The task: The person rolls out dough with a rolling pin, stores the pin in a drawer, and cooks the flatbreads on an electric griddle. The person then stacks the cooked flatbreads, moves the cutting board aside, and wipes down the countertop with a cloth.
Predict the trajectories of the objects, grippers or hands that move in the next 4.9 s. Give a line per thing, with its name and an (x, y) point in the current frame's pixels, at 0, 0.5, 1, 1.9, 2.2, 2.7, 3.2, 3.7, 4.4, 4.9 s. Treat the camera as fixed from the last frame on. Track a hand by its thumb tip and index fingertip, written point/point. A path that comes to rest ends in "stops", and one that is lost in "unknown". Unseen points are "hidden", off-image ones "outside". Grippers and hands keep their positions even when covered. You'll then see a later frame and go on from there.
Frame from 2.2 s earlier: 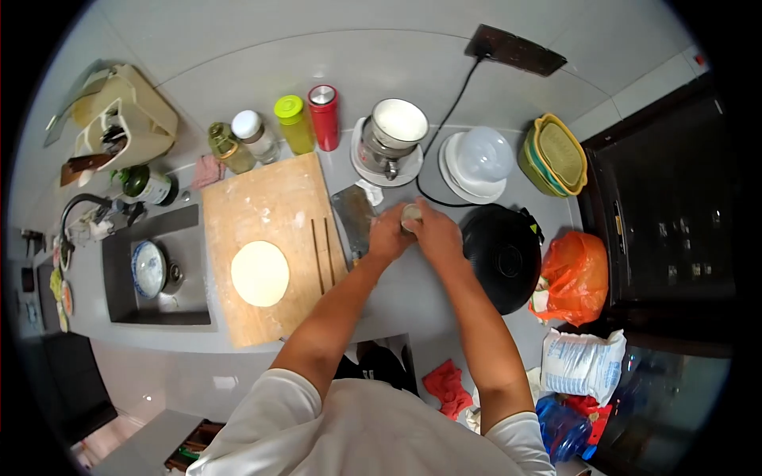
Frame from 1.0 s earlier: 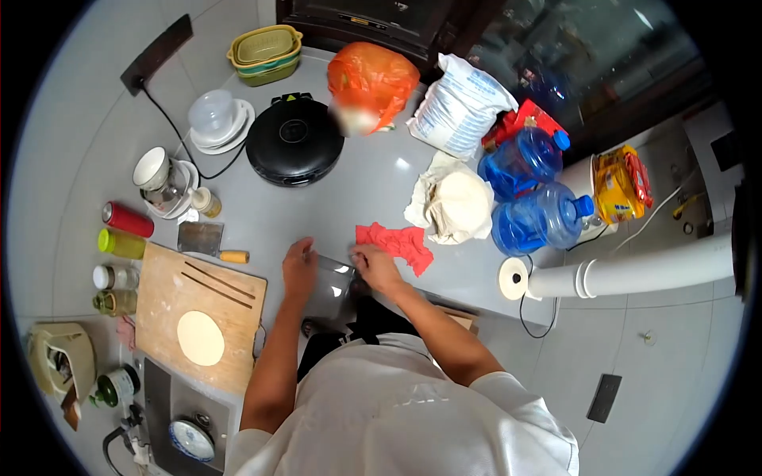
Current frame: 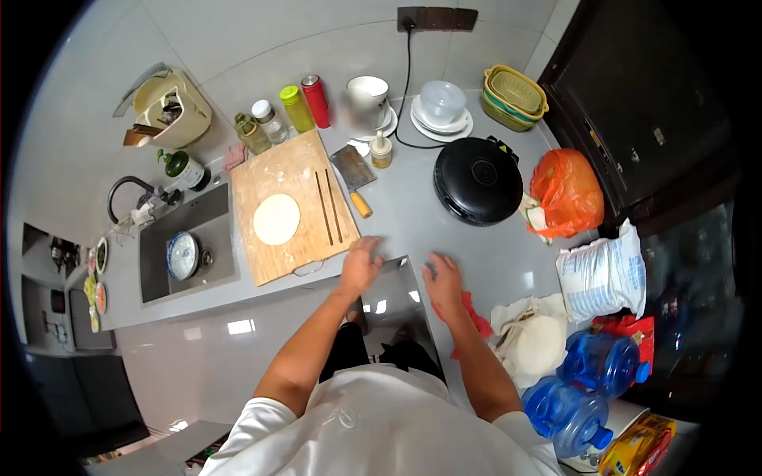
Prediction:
small oil jar with cream lid: (381, 151) (381, 154) (389, 155) (187, 274) (142, 316) (108, 319) (86, 331) (69, 322) (57, 281) (48, 242)
left hand: (378, 258)/(377, 239) (377, 166)/(365, 142) (387, 156)/(377, 135) (185, 282)/(167, 273) (140, 325)/(125, 319) (111, 334)/(114, 330) (84, 347)/(89, 340) (65, 333)/(69, 325) (51, 286)/(55, 281) (41, 248)/(45, 242)
right hand: (425, 267)/(431, 254) (382, 135)/(376, 127) (381, 133)/(376, 127) (156, 281)/(152, 277) (115, 327)/(113, 322) (92, 319)/(92, 316) (74, 331)/(74, 329) (59, 323)/(60, 320) (48, 284)/(49, 281) (38, 247)/(39, 244)

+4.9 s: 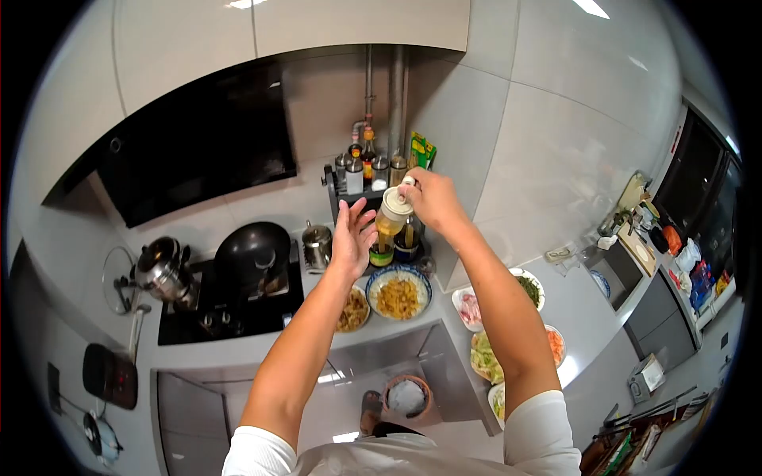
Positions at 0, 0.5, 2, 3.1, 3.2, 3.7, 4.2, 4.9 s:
small oil jar with cream lid: (394, 211) (389, 130) hidden hidden hidden hidden hidden hidden
left hand: (341, 202)/(365, 201) (346, 136)/(361, 144) (344, 228)/(370, 233) (622, 386)/(619, 392) (628, 375)/(625, 382) (661, 322)/(656, 332) (667, 280)/(663, 286) (672, 254)/(670, 260)
right hand: (402, 188)/(409, 184) (394, 113)/(400, 113) (409, 262)/(410, 261) (628, 434)/(627, 432) (633, 420)/(632, 419) (667, 363)/(666, 363) (677, 306)/(676, 306) (679, 273)/(678, 274)

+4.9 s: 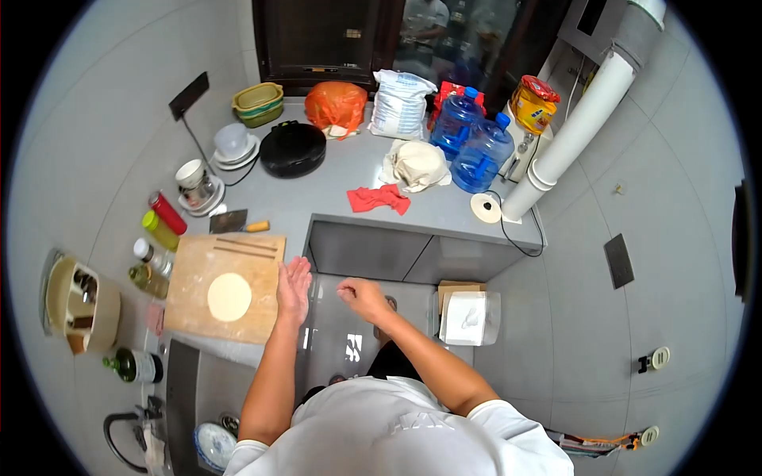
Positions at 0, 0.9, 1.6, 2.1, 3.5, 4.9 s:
off-white covering cloth: (416, 165) (416, 160) (392, 155) (395, 147) (392, 128) (366, 127)
stack of cooked flatbreads: hidden (418, 159) (393, 151) stops
left hand: (277, 263)/(297, 257) (406, 155)/(395, 154) (379, 154)/(369, 157) (385, 166)/(379, 164) (375, 121)/(369, 117) (285, 155)/(284, 151)
right hand: (341, 293)/(341, 288) (431, 159)/(444, 160) (403, 147)/(415, 142) (412, 154)/(410, 149) (413, 128)/(414, 125) (310, 159)/(306, 153)

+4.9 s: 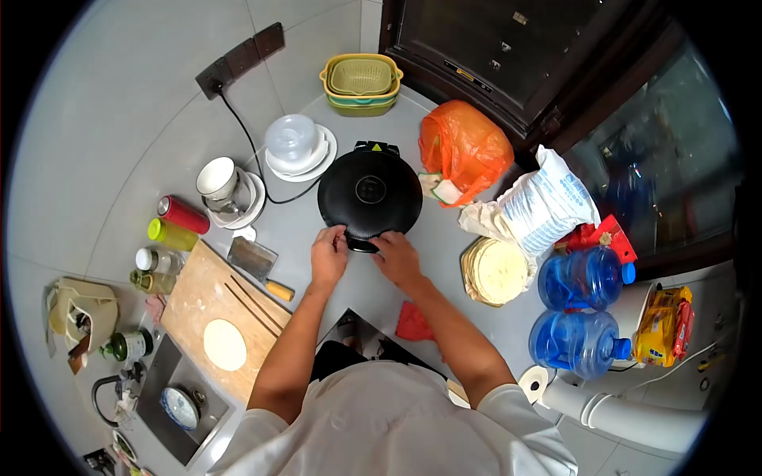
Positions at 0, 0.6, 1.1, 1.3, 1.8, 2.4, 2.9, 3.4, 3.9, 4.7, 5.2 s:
black electric griddle lid: (370, 194) (370, 192) (371, 187) (365, 162) (372, 104) (381, 99) stops
pair of brown chopsticks: (254, 306) (254, 306) (254, 306) (254, 306) (254, 306) (254, 306) (253, 299) (264, 296) (299, 305) (437, 234) (435, 223)
left hand: (341, 237)/(343, 227) (322, 228)/(324, 221) (312, 208)/(313, 202) (306, 169)/(311, 160) (340, 108)/(340, 103) (290, 194)/(287, 185) (222, 317)/(215, 304) (242, 326)/(238, 315) (261, 293)/(273, 295) (369, 222)/(369, 225) (373, 231)/(370, 206)
right hand: (375, 255)/(374, 241) (375, 255)/(369, 241) (375, 236)/(377, 224) (381, 165)/(396, 160) (394, 62)/(405, 60) (346, 129)/(350, 111) (266, 324)/(262, 308) (279, 317)/(282, 311) (304, 325)/(302, 320) (465, 235)/(451, 237) (456, 216)/(447, 224)

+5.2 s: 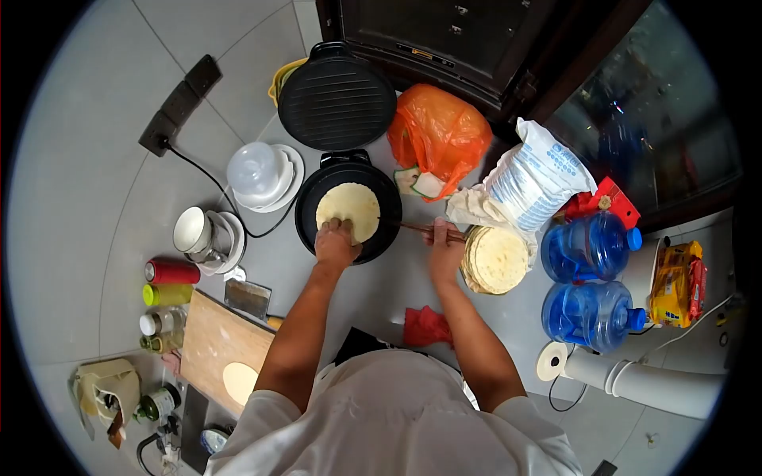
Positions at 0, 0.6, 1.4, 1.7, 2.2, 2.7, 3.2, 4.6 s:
pair of brown chopsticks: (419, 227) (396, 214) (541, 315) (548, 316) (406, 319) (257, 396) (226, 377) (233, 345)
cooked round flatbread: (348, 212) (355, 206) (502, 261) stops
round of rolled raw dough: (240, 383) (240, 383) (240, 383) (240, 383) (240, 383) (240, 383) (245, 383) (336, 189)
left hand: (358, 247)/(348, 223) (321, 231)/(322, 214) (474, 266)/(471, 256) (474, 267)/(474, 254) (346, 296)/(343, 284) (240, 406)/(231, 401) (236, 390)/(231, 390) (319, 199)/(318, 193)
right hand: (439, 220)/(432, 229) (411, 205)/(409, 197) (543, 315)/(541, 309) (556, 317)/(550, 313) (430, 292)/(421, 292) (272, 367)/(275, 368) (255, 377)/(246, 374) (350, 189)/(345, 182)

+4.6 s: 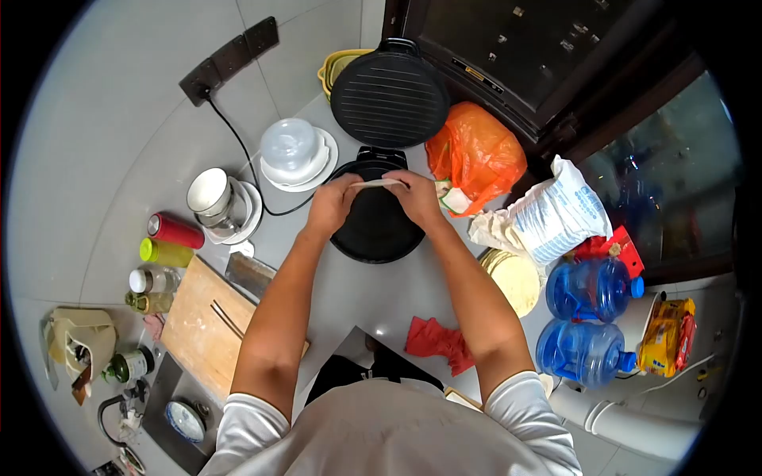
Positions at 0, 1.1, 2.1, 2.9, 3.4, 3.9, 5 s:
round of rolled raw dough: (376, 183) (381, 214) (366, 226) (384, 198) (393, 209) (381, 225) (372, 200)
left hand: (359, 189)/(359, 183) (314, 248)/(321, 234) (307, 259)/(313, 245) (314, 245)/(318, 232) (319, 249)/(326, 235) (309, 260)/(315, 247) (301, 257)/(307, 244)
right hand: (391, 187)/(387, 179) (369, 231)/(361, 206) (355, 247)/(347, 215) (379, 205)/(391, 185) (381, 216)/(395, 194) (376, 236)/(367, 224) (354, 206)/(356, 187)

